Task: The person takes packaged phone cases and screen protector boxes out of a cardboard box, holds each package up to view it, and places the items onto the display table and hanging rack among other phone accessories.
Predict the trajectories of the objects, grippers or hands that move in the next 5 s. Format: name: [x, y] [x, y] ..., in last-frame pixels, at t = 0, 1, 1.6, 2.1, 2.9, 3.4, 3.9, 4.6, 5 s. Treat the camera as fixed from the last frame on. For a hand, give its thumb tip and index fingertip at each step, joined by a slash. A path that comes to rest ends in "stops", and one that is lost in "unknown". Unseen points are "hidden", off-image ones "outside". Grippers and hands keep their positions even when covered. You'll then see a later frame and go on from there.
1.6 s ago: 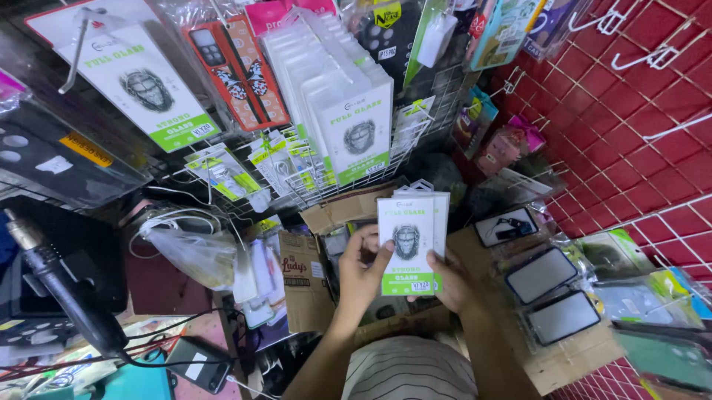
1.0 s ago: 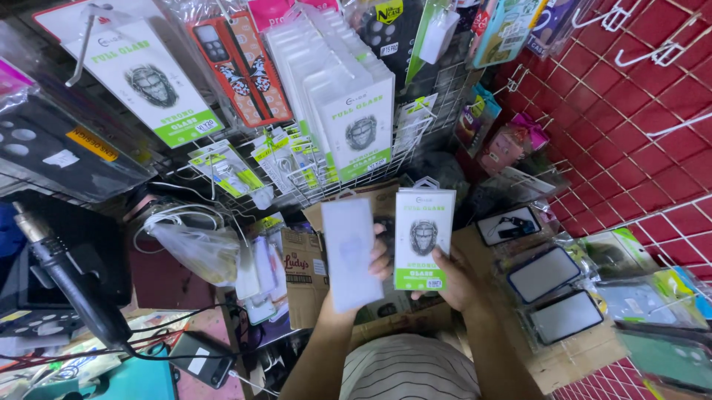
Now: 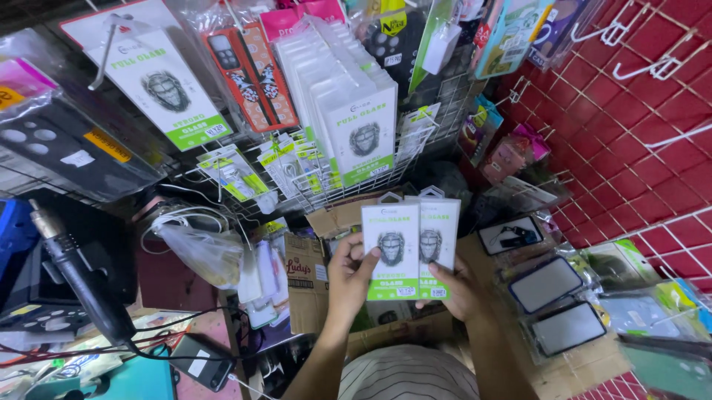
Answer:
white and green screen protector pack: [390, 251] [155, 135] [157, 93] stops
white and green screen protector pack: [436, 247] [422, 227] [425, 225] [428, 230] [411, 249] [356, 260] [389, 259] [309, 239] [168, 160]
white and green screen protector pack: hidden hidden hidden hidden [444, 230] [431, 243] [432, 244] [427, 244] [417, 235]
left hand: [377, 252]/[372, 236] [129, 142]/[109, 130] [133, 97]/[113, 89] [224, 158]/[202, 144] [401, 259]/[391, 239] [361, 251]/[383, 246] [368, 251]/[376, 244] [290, 251]/[284, 244] [140, 184]/[121, 174]
right hand: [433, 265]/[422, 252] [423, 249]/[411, 232] [428, 246]/[417, 231] [438, 245]/[424, 237] [430, 261]/[423, 250] [439, 255]/[425, 248] [437, 261]/[425, 252] [428, 264]/[420, 251] [419, 253]/[410, 242]

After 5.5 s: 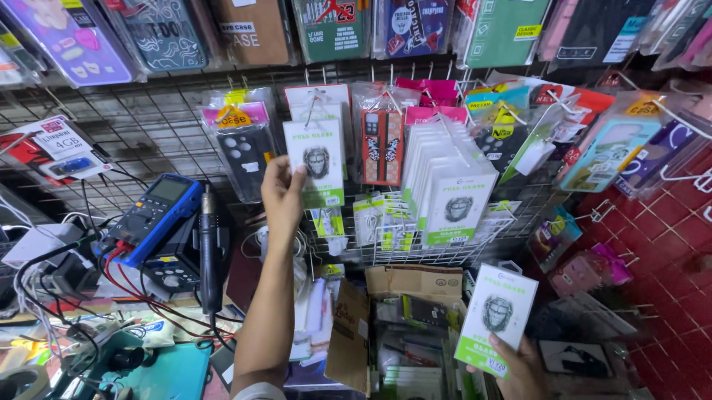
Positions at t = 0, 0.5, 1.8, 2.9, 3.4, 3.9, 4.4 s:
white and green screen protector pack: [315, 163] [320, 147] [318, 140] [318, 140] [318, 140] [318, 140] hidden
white and green screen protector pack: [496, 319] [496, 324] [493, 337] [475, 337] [414, 294] [312, 188] [310, 155]
left hand: [303, 168]/[298, 161] [311, 156]/[299, 148] [475, 334]/[479, 326] [458, 333]/[463, 325] [400, 304]/[399, 293] [302, 206]/[293, 195] [299, 167]/[294, 159]
right hand: [494, 338]/[488, 318] [496, 343]/[487, 327] [496, 357]/[495, 341] [496, 358]/[492, 341] [500, 349]/[492, 332] [492, 338]/[484, 318] [501, 338]/[493, 320]

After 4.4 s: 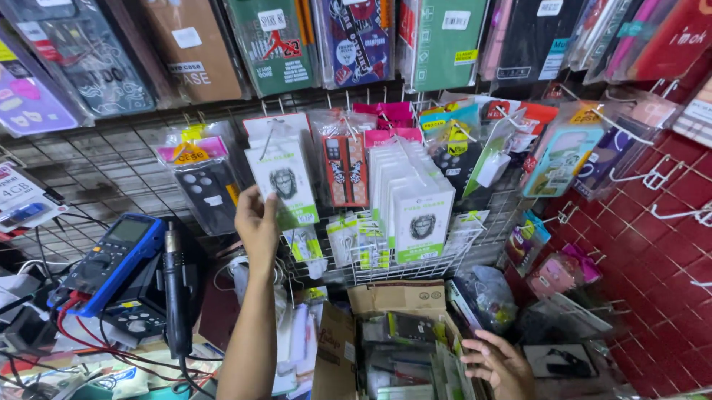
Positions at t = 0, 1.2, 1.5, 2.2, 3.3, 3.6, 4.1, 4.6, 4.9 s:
white and green screen protector pack: hidden hidden hidden hidden [430, 363] [450, 359] [464, 351] [450, 361] [432, 346]
left hand: [273, 196]/[267, 188] [405, 395]/[404, 375] outside/[407, 395] outside [420, 381]/[419, 355] [443, 375]/[435, 338] [453, 369]/[447, 328] [431, 356]/[441, 349] [436, 345]/[459, 358]
right hand: [487, 349]/[478, 332] [438, 387]/[445, 371] outside/[425, 399] outside [440, 368]/[435, 359] [456, 359]/[460, 346] [484, 363]/[468, 342] [488, 378]/[487, 353] [501, 380]/[502, 355]

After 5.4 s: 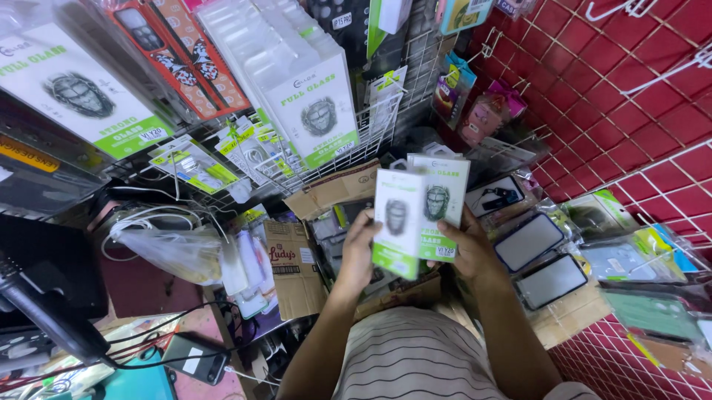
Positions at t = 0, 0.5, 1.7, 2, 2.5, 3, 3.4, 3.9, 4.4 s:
white and green screen protector pack: [397, 222] [394, 227] [82, 137] [77, 104] [71, 103] stops
white and green screen protector pack: [441, 207] [436, 212] [415, 193] [413, 196] [404, 205] [404, 222] [394, 227] [345, 243] [383, 232]
left hand: [380, 225]/[387, 217] [380, 235]/[377, 222] [76, 161]/[54, 151] [74, 128]/[46, 119] [259, 214]/[249, 205] [381, 235]/[373, 221] [379, 240]/[371, 229] [344, 241]/[373, 238] [364, 241]/[365, 230]
right hand: [440, 226]/[437, 198] [431, 230]/[431, 200] [418, 212]/[417, 186] [417, 215]/[414, 188] [410, 223]/[403, 201] [410, 240]/[408, 209] [408, 243]/[406, 209] [420, 233]/[416, 211] [413, 234]/[410, 204]

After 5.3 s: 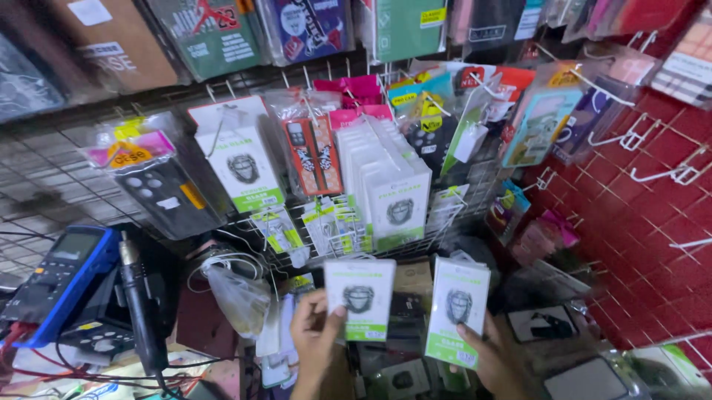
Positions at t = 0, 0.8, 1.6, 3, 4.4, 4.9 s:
white and green screen protector pack: [358, 299] [238, 196] [244, 165] stops
white and green screen protector pack: [457, 311] [462, 302] [461, 306] [449, 332] [431, 332] [339, 290]
left hand: [340, 308]/[333, 296] [228, 209]/[217, 200] [234, 178]/[220, 173] [431, 334]/[426, 323] [414, 333]/[417, 324] [329, 302]/[325, 290]
right hand: [461, 325]/[457, 306] [465, 319]/[466, 291] [464, 323]/[465, 300] [471, 340]/[464, 318] [467, 344]/[466, 316] [465, 341]/[463, 316]

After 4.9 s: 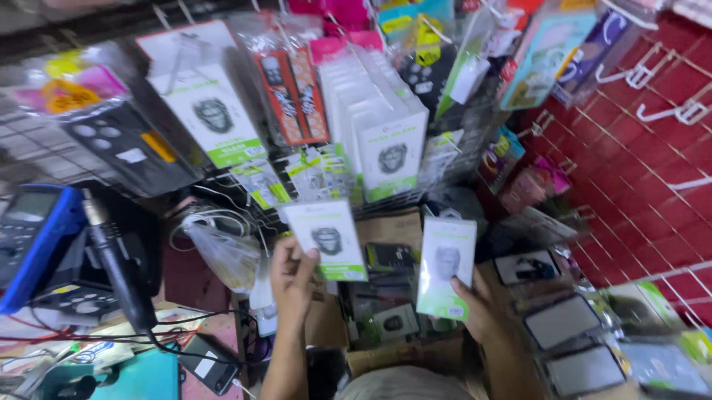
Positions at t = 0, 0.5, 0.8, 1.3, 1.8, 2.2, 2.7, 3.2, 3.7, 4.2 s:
white and green screen protector pack: [326, 240] [213, 149] [211, 133] [212, 118] stops
white and green screen protector pack: [446, 267] [447, 258] [451, 259] [452, 260] [447, 264] [439, 270] [423, 269] [381, 273] [423, 275] [304, 236]
left hand: [316, 252]/[311, 241] [199, 171]/[187, 161] [194, 150]/[186, 140] [202, 144]/[180, 132] [363, 242]/[358, 230] [423, 275]/[419, 264] [408, 268]/[410, 263] [379, 267]/[406, 270] [410, 277]/[409, 267] [294, 249]/[281, 236]

